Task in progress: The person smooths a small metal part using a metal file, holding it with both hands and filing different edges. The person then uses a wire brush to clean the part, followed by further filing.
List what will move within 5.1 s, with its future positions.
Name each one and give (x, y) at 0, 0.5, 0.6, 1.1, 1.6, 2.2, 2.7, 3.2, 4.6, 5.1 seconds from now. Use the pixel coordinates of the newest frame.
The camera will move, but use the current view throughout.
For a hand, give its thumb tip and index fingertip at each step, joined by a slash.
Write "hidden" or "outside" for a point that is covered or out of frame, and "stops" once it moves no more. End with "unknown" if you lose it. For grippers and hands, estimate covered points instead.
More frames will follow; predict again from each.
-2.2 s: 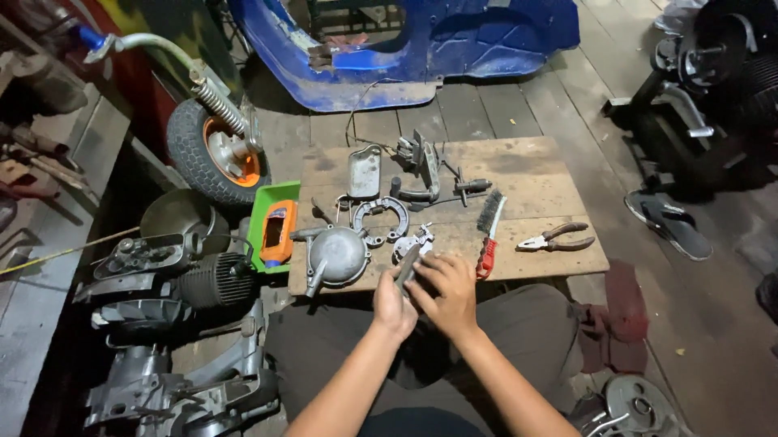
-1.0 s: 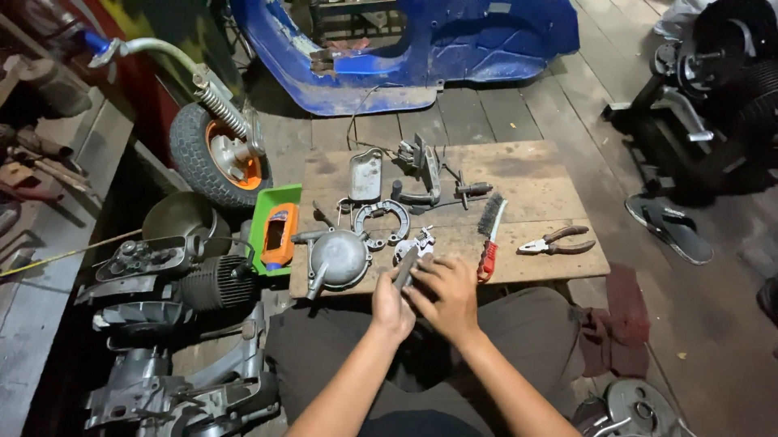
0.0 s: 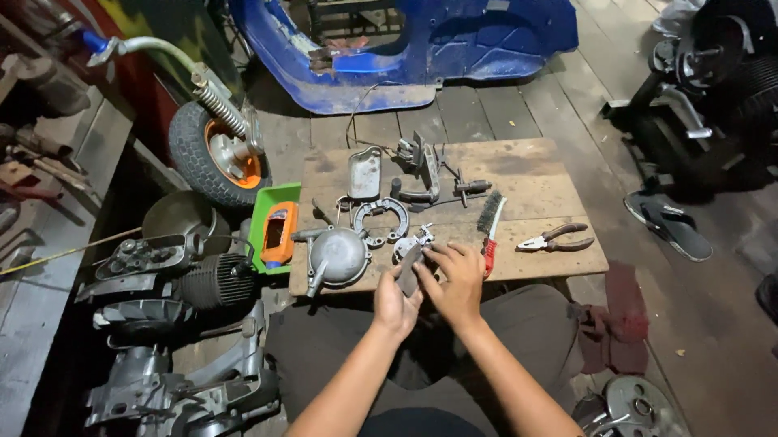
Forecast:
right hand: (414, 265)/(422, 253) (402, 280)/(410, 265) (409, 268)/(419, 256) (409, 275)/(415, 260) (401, 286)/(408, 272) (408, 279)/(415, 266) (403, 286)/(411, 272) (404, 283)/(414, 269) (399, 286)/(408, 272) (407, 275)/(418, 263)

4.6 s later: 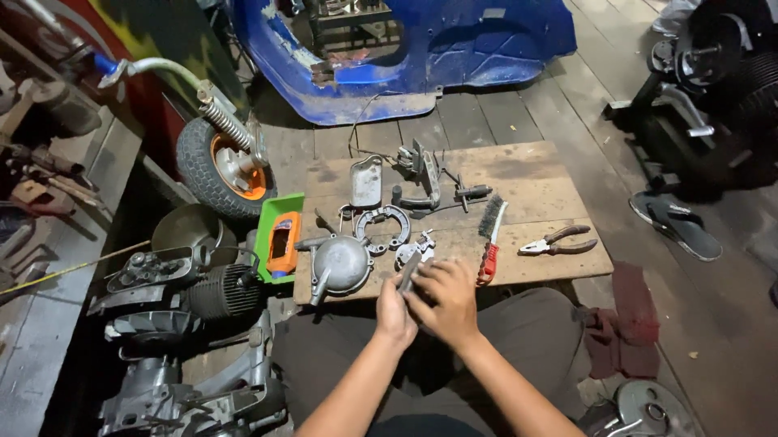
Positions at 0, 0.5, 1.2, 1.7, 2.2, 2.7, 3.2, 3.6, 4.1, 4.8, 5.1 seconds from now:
right hand: (402, 292)/(410, 278) (410, 280)/(420, 269) (404, 290)/(411, 277) (402, 290)/(409, 276) (408, 282)/(413, 267) (412, 277)/(420, 263) (401, 292)/(409, 276) (411, 279)/(419, 265) (411, 282)/(418, 267) (416, 277)/(424, 265) (413, 280)/(424, 265)

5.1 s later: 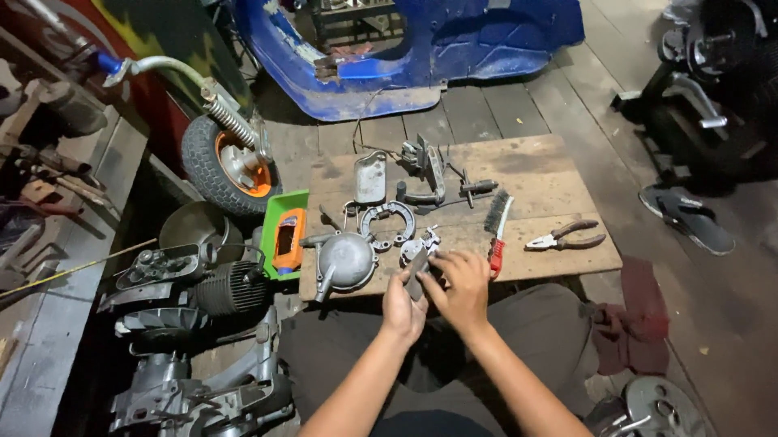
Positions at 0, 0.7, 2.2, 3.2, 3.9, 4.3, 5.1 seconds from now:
right hand: (417, 274)/(428, 260) (412, 284)/(420, 270) (409, 286)/(418, 275) (419, 272)/(431, 262) (411, 283)/(419, 271) (417, 273)/(427, 263) (409, 284)/(418, 274)

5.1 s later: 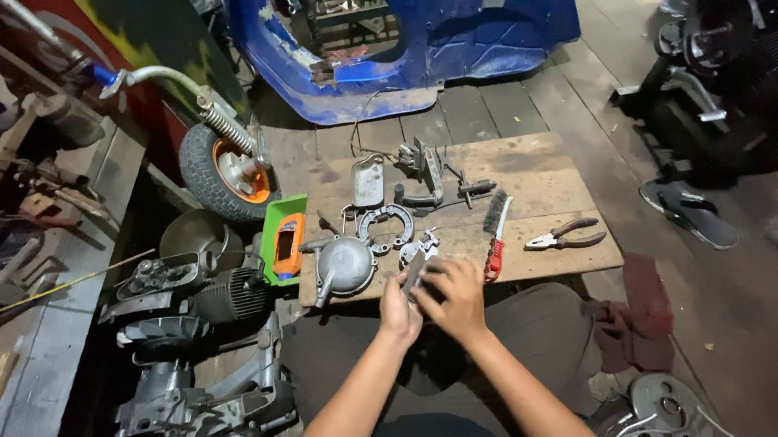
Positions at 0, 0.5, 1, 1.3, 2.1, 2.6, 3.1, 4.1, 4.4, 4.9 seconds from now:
right hand: (410, 287)/(420, 277) (406, 292)/(414, 279) (413, 284)/(421, 271) (409, 288)/(417, 273) (418, 276)/(427, 263) (416, 270)/(424, 258) (406, 287)/(413, 273) (410, 283)/(418, 271) (403, 291)/(409, 277) (408, 264)/(420, 253)

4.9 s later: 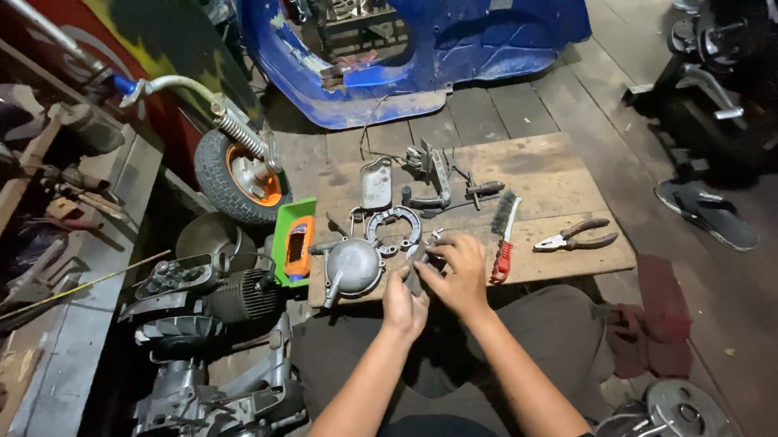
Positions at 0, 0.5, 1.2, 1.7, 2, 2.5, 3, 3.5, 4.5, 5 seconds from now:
right hand: (415, 264)/(426, 253) (415, 265)/(426, 254) (414, 267)/(425, 256) (411, 272)/(419, 261) (417, 279)/(425, 266) (410, 289)/(418, 275) (416, 281)/(425, 269) (421, 272)/(431, 261) (411, 285)/(420, 272) (419, 276)/(428, 265)

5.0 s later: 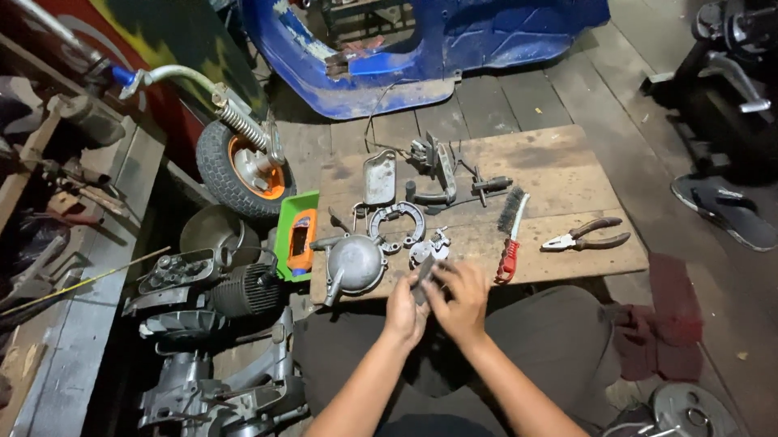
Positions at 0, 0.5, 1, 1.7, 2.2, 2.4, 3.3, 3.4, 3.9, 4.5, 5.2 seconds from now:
right hand: (422, 280)/(431, 269) (421, 276)/(432, 266) (414, 294)/(423, 279) (428, 277)/(438, 266) (414, 293)/(424, 281) (415, 291)/(425, 280) (419, 289)/(428, 276) (420, 290)/(429, 278) (414, 298)/(420, 281) (416, 298)/(422, 285) (424, 283)/(431, 271)

